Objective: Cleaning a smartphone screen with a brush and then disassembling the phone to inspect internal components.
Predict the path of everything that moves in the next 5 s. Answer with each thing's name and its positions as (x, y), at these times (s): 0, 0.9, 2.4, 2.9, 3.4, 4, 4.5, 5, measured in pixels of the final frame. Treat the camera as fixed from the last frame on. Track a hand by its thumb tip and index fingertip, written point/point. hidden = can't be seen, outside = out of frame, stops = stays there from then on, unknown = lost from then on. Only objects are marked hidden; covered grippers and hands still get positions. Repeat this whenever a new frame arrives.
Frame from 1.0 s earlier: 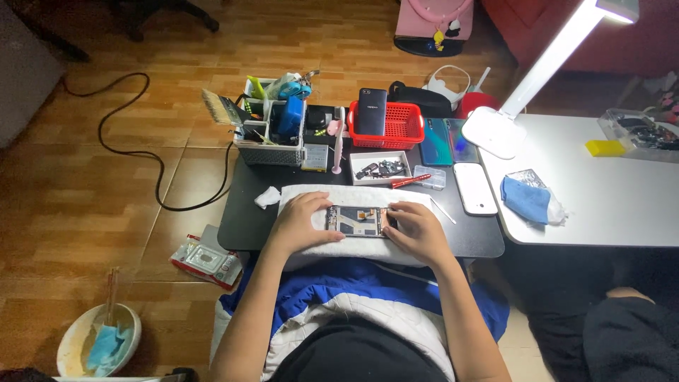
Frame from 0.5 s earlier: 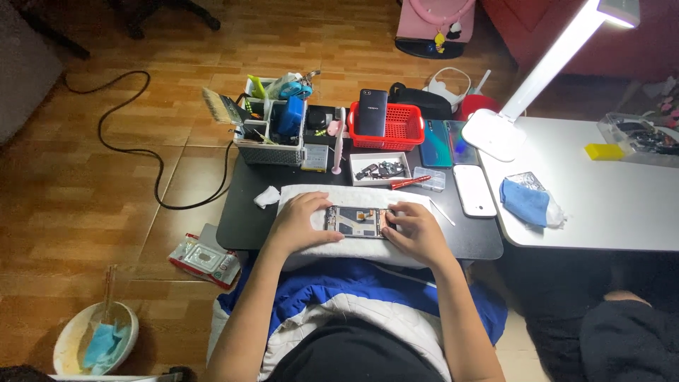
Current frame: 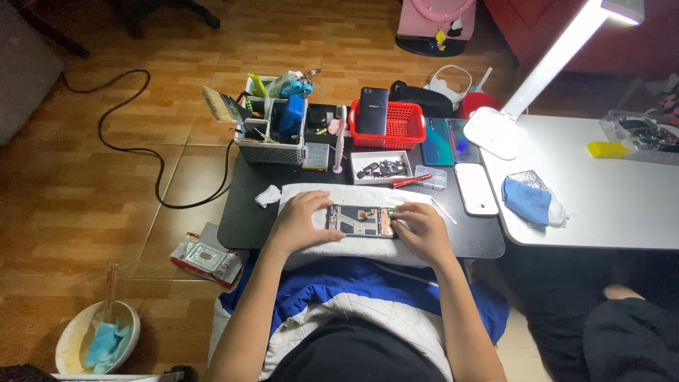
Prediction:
left hand: (344, 240)/(331, 205) (343, 240)/(330, 205) (385, 243)/(380, 217) (387, 241)/(379, 217) (380, 233)/(376, 213) (396, 240)/(377, 221) (393, 234)/(374, 224) (369, 236)/(365, 211)

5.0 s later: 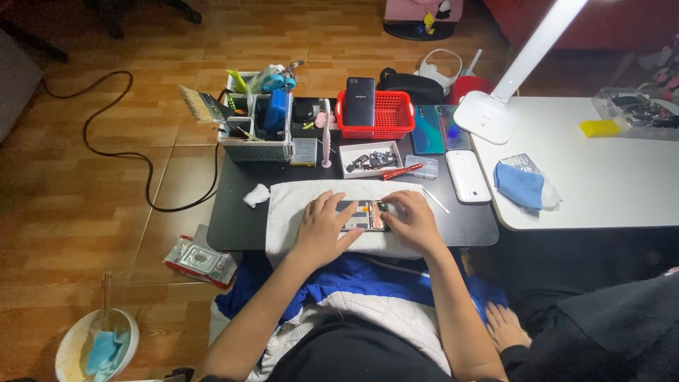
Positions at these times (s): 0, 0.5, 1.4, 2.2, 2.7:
left hand: (360, 230)/(356, 204) (351, 231)/(344, 198) (358, 231)/(352, 192) (359, 234)/(341, 183) (354, 227)/(342, 187)
right hand: (382, 214)/(382, 199) (371, 238)/(375, 193) (375, 233)/(384, 186) (378, 227)/(390, 183) (392, 150)/(387, 143)

